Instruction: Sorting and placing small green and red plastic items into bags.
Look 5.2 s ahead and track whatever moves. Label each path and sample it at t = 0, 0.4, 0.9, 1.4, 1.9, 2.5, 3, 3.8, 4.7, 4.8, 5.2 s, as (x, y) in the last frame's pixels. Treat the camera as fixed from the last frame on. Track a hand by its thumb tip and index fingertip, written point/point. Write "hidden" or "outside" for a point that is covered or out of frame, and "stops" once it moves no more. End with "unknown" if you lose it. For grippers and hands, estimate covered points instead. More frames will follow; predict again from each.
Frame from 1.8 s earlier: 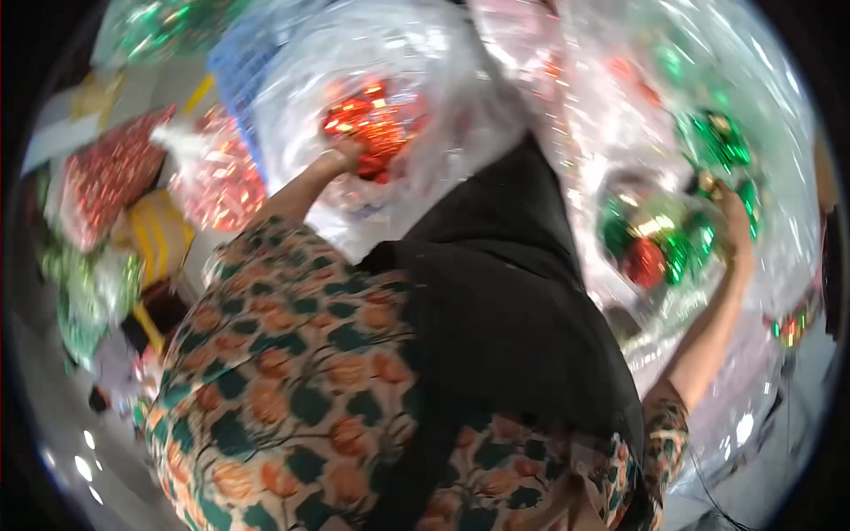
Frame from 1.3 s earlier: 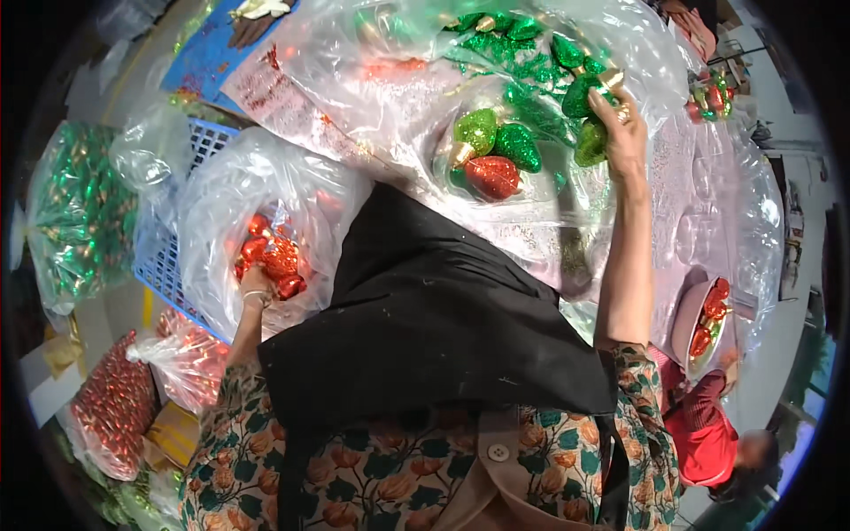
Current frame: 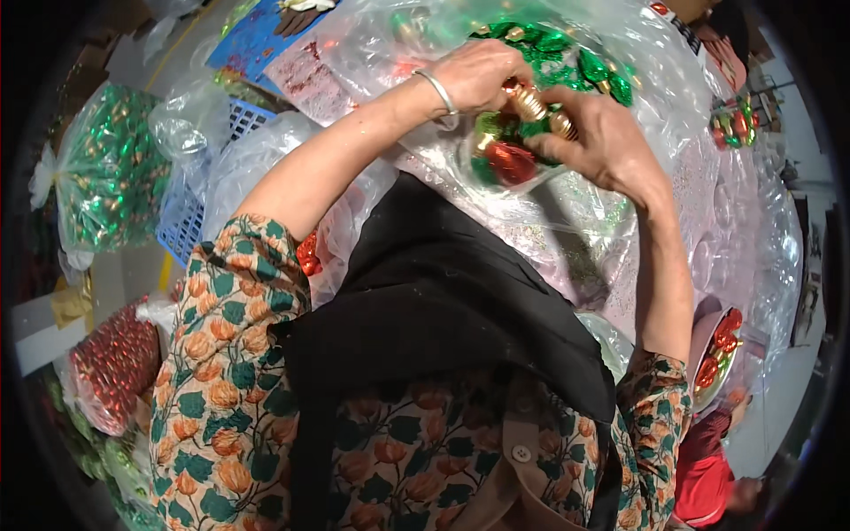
clear plastic tub of ornaments: (505, 150) (505, 150) (505, 150) (529, 164) (528, 165) (527, 170) (526, 170) (569, 162) (728, 136) stops
red glitter bulb ornament: (511, 90) (535, 102) (540, 109) (545, 116) (550, 124) (558, 126) (549, 125) (554, 136) (737, 130) (737, 130) hidden
green glitter bulb ornament: (534, 130) (543, 138) (529, 156) (529, 160) (531, 162) (525, 161) (524, 168) (572, 158) hidden hidden hidden
lime glitter bulb ornament: (571, 133) (594, 152) (592, 165) (565, 147) (578, 134) (555, 164) (555, 171) (598, 180) hidden hidden hidden
clear plastic tub: hidden hidden hidden hidden hidden hidden hidden (744, 267) (721, 202) (722, 204) (712, 223)
left hand: (516, 104)/(526, 83) (509, 98)/(523, 86) (518, 106)/(536, 85) (535, 136)/(546, 108) (526, 157)/(548, 138) (511, 156)/(549, 140) (504, 161)/(527, 153) (529, 179)/(580, 164) (441, 138)/(438, 127) (429, 149)/(429, 143) (277, 193)/(274, 195)
right hand: (537, 140)/(550, 100) (537, 136)/(548, 111) (511, 152)/(541, 127) (565, 75)/(564, 94) (570, 111)/(569, 107) (554, 175)/(551, 157) (548, 176)/(550, 166) (583, 209)/(584, 189) (740, 201)/(743, 204) (738, 206)/(741, 206) (721, 189)/(727, 181)

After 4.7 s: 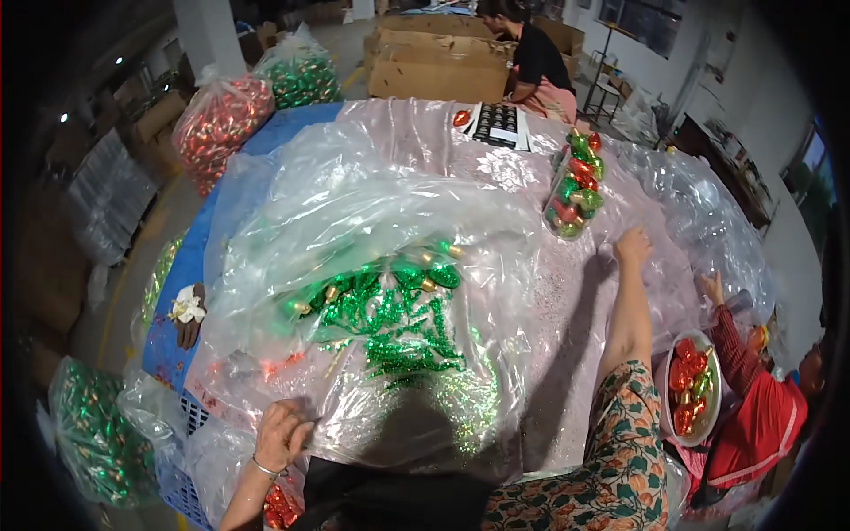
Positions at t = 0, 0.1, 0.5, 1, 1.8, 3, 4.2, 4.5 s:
clear plastic tub: (611, 252) (613, 253) (549, 372) (432, 430) (396, 398) stops
red glitter bulb ornament: hidden hidden hidden hidden (252, 461) (290, 260) (332, 276) (322, 329)
large clear plastic bag: (365, 259) (365, 259) (365, 259) (365, 259) (365, 259) (367, 293) (381, 323) (374, 315)
bunch of green bulb ornaments: hidden hidden hidden hidden hidden (350, 267) (359, 304) (373, 346)
left hand: (309, 424)/(302, 418) (305, 435)/(303, 430) (238, 469)/(237, 470) (267, 492)/(262, 483) (260, 463)/(249, 453) (301, 264)/(296, 268) (332, 290)/(346, 265) (321, 329)/(329, 304)
right hand: (626, 233)/(632, 231) (628, 240)/(631, 235) (541, 336)/(538, 330) (417, 416)/(414, 414) (421, 434)/(416, 424) (384, 221)/(386, 206) (358, 275)/(348, 253) (392, 316)/(385, 284)

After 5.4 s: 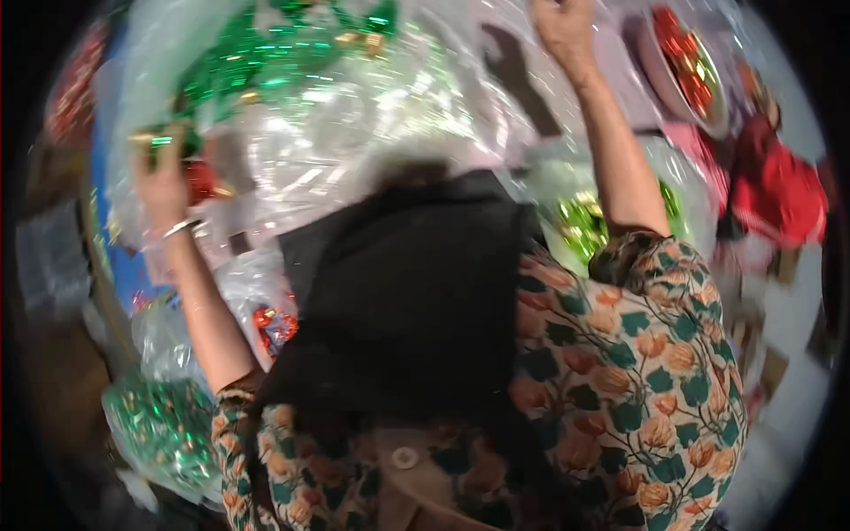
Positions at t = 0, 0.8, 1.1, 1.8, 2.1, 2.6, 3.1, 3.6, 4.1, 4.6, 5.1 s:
clear plastic tub: (325, 116) (325, 116) (325, 116) (315, 159) (322, 156) (330, 163) (329, 162) (335, 158) (324, 160) (311, 153) (311, 153)
red glitter bulb ornament: (199, 182) (259, 149) (270, 136) (277, 181) (288, 172) (288, 174) (303, 153) (305, 141) (298, 135) stops
green glitter bulb ornament: (173, 141) (291, 116) (291, 116) (291, 116) (332, 167) (358, 181) (334, 182) (369, 168) (320, 176) (292, 175) (292, 175)
lime glitter bulb ornament: hidden (601, 212) (540, 50) (293, 146) (297, 141) (322, 149) (350, 159) (342, 156) (334, 154) (328, 152) (328, 152)
lime glitter bulb ornament: hidden hidden hidden hidden hidden hidden hidden hidden hidden (610, 219) (582, 116)
left hand: (179, 144)/(164, 129) (288, 82)/(257, 47) (305, 167)/(288, 158) (300, 217)/(300, 214) (310, 221)/(317, 208) (321, 237)/(321, 219) (316, 234)/(319, 216) (320, 227)/(326, 210) (285, 216)/(288, 203) (231, 190)/(231, 164) (219, 335)/(220, 334)
right hand: outside (606, 210)/(613, 191) (552, 58)/(550, 25) (291, 138)/(294, 120) (310, 145)/(305, 138) (343, 186)/(337, 184) (341, 155)/(341, 146) (333, 190)/(319, 189) (347, 157)/(341, 152) (608, 218)/(606, 204) (574, 126)/(572, 113)

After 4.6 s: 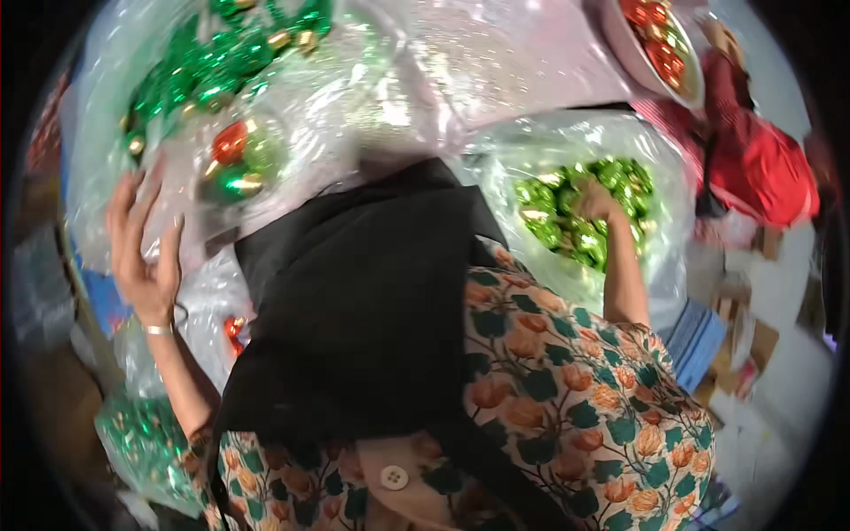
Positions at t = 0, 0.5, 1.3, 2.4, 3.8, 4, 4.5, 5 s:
lime glitter bulb ornament: (579, 199) (527, 90) (359, 60) (293, 37) (295, 107) (296, 100) (213, 154) (193, 159)
red glitter bulb ornament: hidden hidden (305, 334) (236, 163) (280, 164) (284, 161) (281, 166) (287, 152)
green glitter bulb ornament: hidden hidden hidden (216, 103) (216, 155) (220, 148) (181, 183) (181, 183)
left hand: (169, 210)/(165, 186) (192, 345)/(193, 344) (314, 334)/(303, 331) (239, 177)/(234, 142) (272, 199)/(266, 182) (270, 199)/(268, 192) (272, 199)/(273, 175) (277, 195)/(278, 188)
right hand: (576, 198)/(573, 183) (518, 102)/(517, 89) (333, 50)/(334, 36) (248, 86)/(243, 59) (250, 165)/(257, 150) (256, 160)/(269, 143) (156, 159)/(157, 148) (194, 149)/(159, 145)

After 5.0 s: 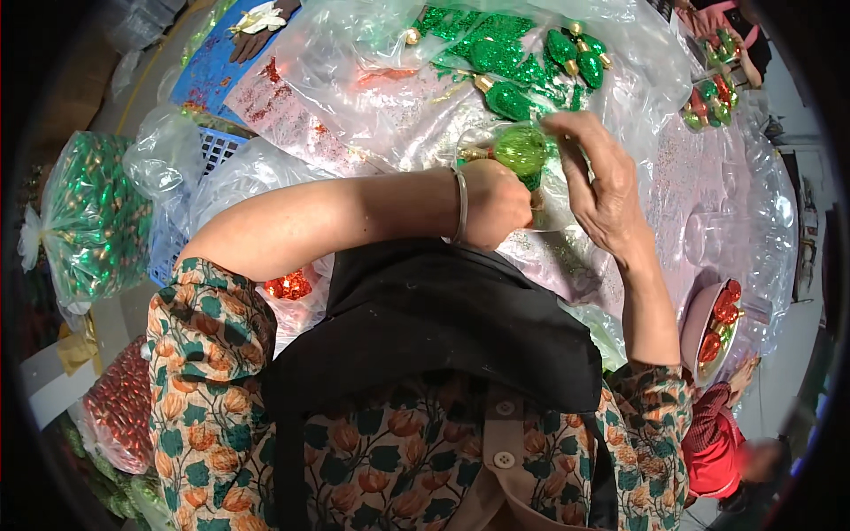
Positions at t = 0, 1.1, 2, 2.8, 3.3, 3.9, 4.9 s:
clear plastic tub: (515, 179) (482, 161) (487, 173) stops
lime glitter bulb ornament: (519, 149) hidden (472, 148) (472, 148) (472, 148) (472, 148) hidden
red glitter bulb ornament: (531, 210) (489, 184) (484, 194) stops
green glitter bulb ornament: (527, 175) (509, 146) (513, 161) (513, 161) (513, 161) (513, 161) hidden
lime glitter bulb ornament: hidden hidden (641, 173) (560, 140) (591, 198) (596, 204) (582, 204)
green glitter bulb ornament: hidden hidden (587, 135) (563, 126) (604, 102) (575, 115) (491, 162)
red glitter bulb ornament: hidden hidden hidden (304, 281) (321, 92) (526, 126) (532, 126)
left hand: (494, 223)/(497, 218) (481, 148)/(515, 118) (257, 240)/(258, 244) (321, 288)/(319, 284) (331, 135)/(314, 84) (505, 137)/(526, 111) (522, 143)/(526, 123)
right hand: (545, 156)/(535, 116) (680, 332)/(678, 329) (629, 175)/(641, 160) (548, 123)/(565, 95) (586, 142)/(586, 117) (569, 160)/(580, 129) (511, 189)/(539, 173)

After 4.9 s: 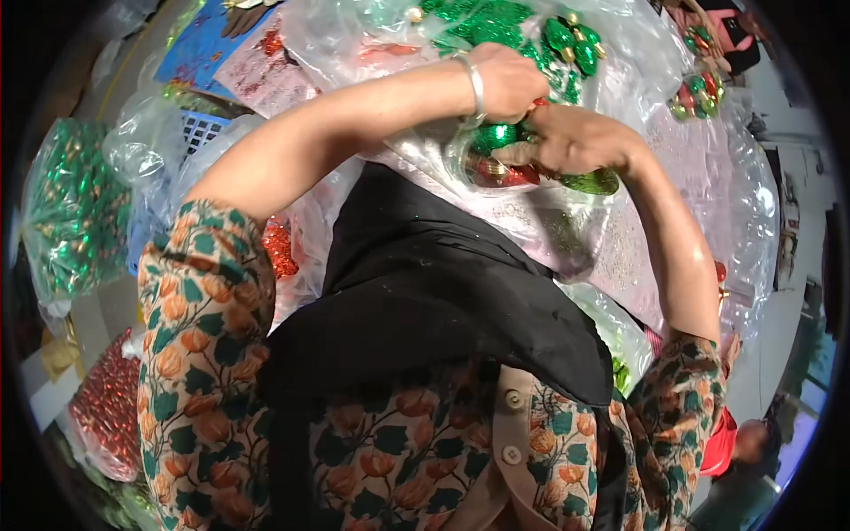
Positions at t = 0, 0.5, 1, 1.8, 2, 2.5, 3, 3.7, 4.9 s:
clear plastic tub: (505, 151) (507, 153) (518, 160) (643, 186) (686, 166) (693, 127) stops
red glitter bulb ornament: (507, 173) (492, 170) (585, 169) (668, 176) (680, 178) (688, 140) hidden hidden hidden
lime glitter bulb ornament: (588, 179) (534, 155) (537, 171) (678, 195) hidden hidden hidden hidden hidden
green glitter bulb ornament: (497, 138) (491, 144) (496, 169) (630, 158) (691, 134) (701, 119) hidden hidden hidden
red glitter bulb ornament: (537, 105) (530, 110) (588, 123) (683, 160) (721, 153) hidden hidden hidden hidden
clear plastic tub: hidden hidden hidden (743, 242) (722, 218) (697, 192) (617, 231) (540, 164) (540, 164)
red glitter bulb ornament: hidden hidden hidden hidden hidden hidden (241, 259) (242, 263) (460, 76)
green glitter bulb ornament: hidden hidden hidden (502, 81) (502, 81) (502, 81) (502, 81) (502, 81) (496, 26)
left hand: (527, 121)/(529, 103) (530, 107)/(527, 90) (548, 132)/(560, 110) (469, 69)/(482, 51) (321, 119)/(320, 111) (260, 201)/(253, 201) (257, 264)/(255, 261) (255, 259)/(248, 254) (501, 42)/(489, 5)
right hand: (521, 163)/(545, 149) (554, 103)/(559, 115) (553, 135)/(563, 123) (662, 225)/(674, 225) (701, 170)/(709, 173) (711, 182)/(720, 191) (637, 198)/(640, 195) (668, 238)/(669, 235) (612, 332)/(621, 338)

